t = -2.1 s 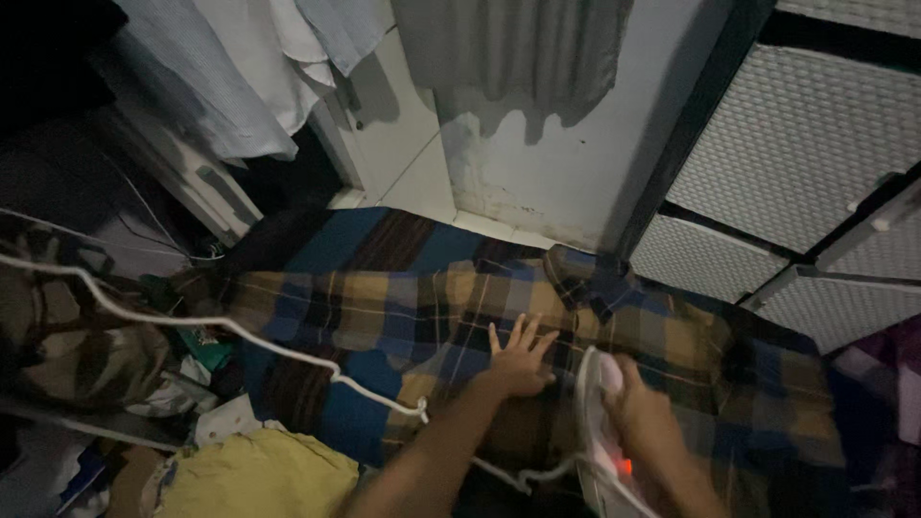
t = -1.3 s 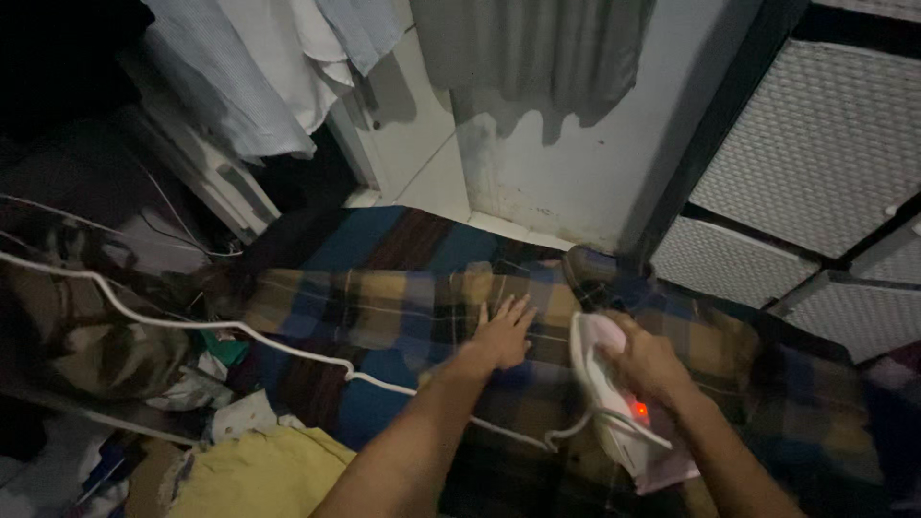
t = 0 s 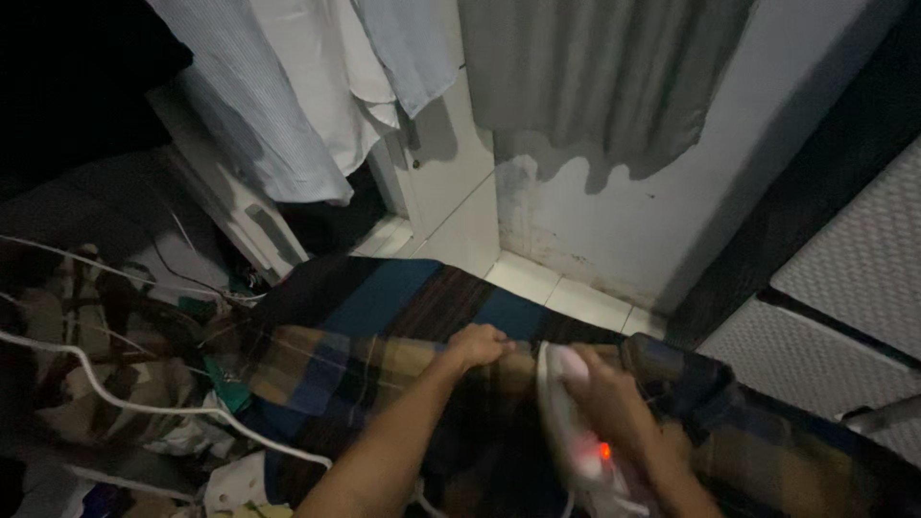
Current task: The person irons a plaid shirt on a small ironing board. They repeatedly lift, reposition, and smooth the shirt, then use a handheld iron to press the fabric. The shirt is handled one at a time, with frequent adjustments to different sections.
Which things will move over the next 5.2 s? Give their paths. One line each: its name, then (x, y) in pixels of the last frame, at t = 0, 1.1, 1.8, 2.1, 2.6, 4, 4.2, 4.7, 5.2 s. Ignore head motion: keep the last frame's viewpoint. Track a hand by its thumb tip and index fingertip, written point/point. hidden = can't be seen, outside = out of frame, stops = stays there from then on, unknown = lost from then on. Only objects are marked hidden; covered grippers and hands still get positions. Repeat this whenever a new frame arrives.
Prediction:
pink and white iron: (586, 435) (630, 497) (746, 407) (745, 418) (683, 402) outside outside outside outside
plaid shirt: (626, 468) (626, 468) (642, 442) (643, 413) (244, 388) stops
left hand: (514, 347)/(505, 340) (570, 353)/(567, 337) (638, 371)/(641, 353) (631, 349)/(634, 327) (579, 323)/(589, 318) outside/(683, 488) outside/(677, 495) outside/(602, 479) (379, 445)/(401, 413)
right hand: (562, 381)/(575, 344) (622, 443)/(640, 405) (724, 339)/(741, 337) (734, 354)/(758, 345) (652, 351)/(666, 329) outside outside outside outside/(520, 505)

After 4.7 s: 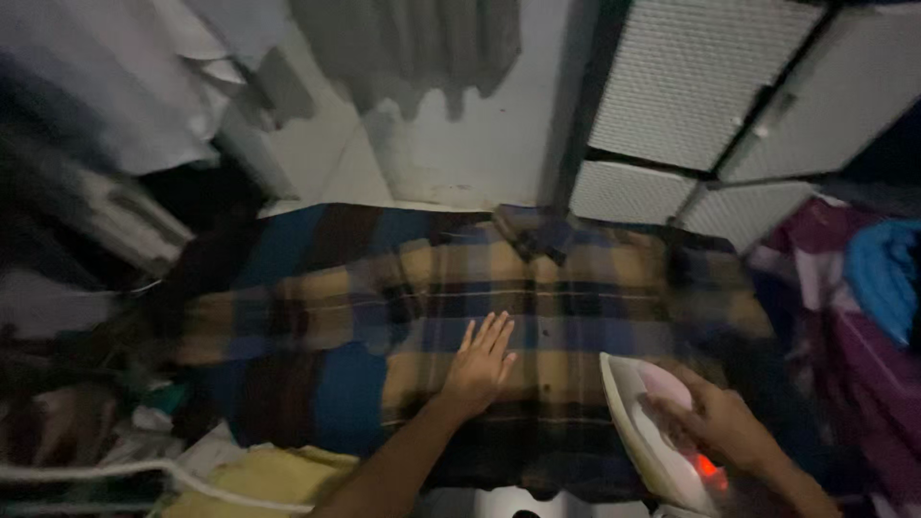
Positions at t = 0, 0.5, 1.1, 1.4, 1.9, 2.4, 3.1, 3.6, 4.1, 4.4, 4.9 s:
pink and white iron: (665, 435) (475, 416) (300, 301) (230, 184) (197, 198) (206, 191) (214, 207) (215, 216) (178, 208) (154, 210) (173, 214)
left hand: (513, 353)/(508, 320) (317, 363)/(330, 333) (162, 269)/(180, 253) (123, 257)/(141, 243) (174, 295)/(152, 295) (201, 281)/(202, 288) (149, 300)/(112, 298) (130, 248)/(109, 224) (149, 322)/(147, 315) (105, 293)/(92, 283) (145, 301)/(128, 291)
right hand: (650, 399)/(653, 363) (444, 393)/(448, 359) (283, 257)/(291, 276) (192, 214)/(191, 200) (175, 252)/(169, 231) (187, 245)/(187, 233) (195, 271)/(210, 253) (198, 263)/(205, 243) (152, 257)/(165, 242) (121, 252)/(132, 236) (141, 265)/(167, 251)

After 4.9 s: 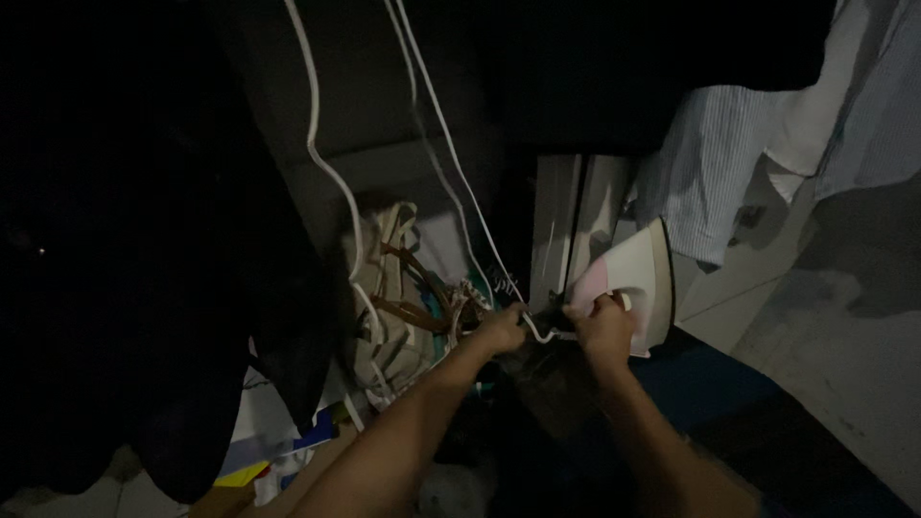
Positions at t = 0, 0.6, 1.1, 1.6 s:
pink and white iron: (627, 288) (606, 299) (599, 295) (599, 295)
plaid shirt: (619, 475) (619, 475) outside outside
left hand: (529, 327)/(521, 304) (592, 378)/(588, 382) outside outside
right hand: (565, 309)/(591, 313) (605, 363)/(620, 335) outside outside

